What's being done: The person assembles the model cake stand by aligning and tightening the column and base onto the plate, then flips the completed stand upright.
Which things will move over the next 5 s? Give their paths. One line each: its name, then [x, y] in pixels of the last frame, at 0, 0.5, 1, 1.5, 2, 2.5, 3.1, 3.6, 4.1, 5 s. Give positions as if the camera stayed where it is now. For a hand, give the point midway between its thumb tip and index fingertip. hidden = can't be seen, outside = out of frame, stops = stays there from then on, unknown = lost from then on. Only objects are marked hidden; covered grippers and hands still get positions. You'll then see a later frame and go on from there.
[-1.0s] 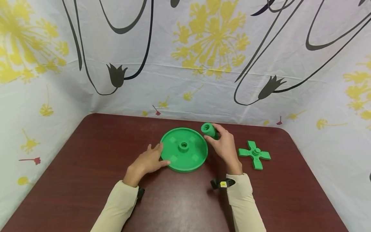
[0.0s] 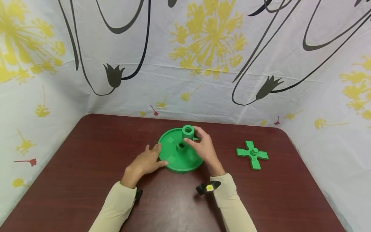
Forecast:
green cylindrical column: [188, 133] [187, 135] [185, 137] [184, 137] stops

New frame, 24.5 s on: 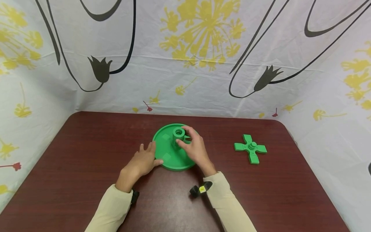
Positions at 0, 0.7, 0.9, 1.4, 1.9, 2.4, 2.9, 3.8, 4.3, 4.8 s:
green cross-shaped base: [251, 148] [251, 148] [251, 148] [251, 148] [251, 148] [251, 148] [252, 148] [243, 139] [230, 137] [220, 132]
right hand: [182, 134] [208, 123] [224, 122] [251, 128] [265, 142] [264, 149] [265, 151] [257, 138] [243, 131] [230, 122]

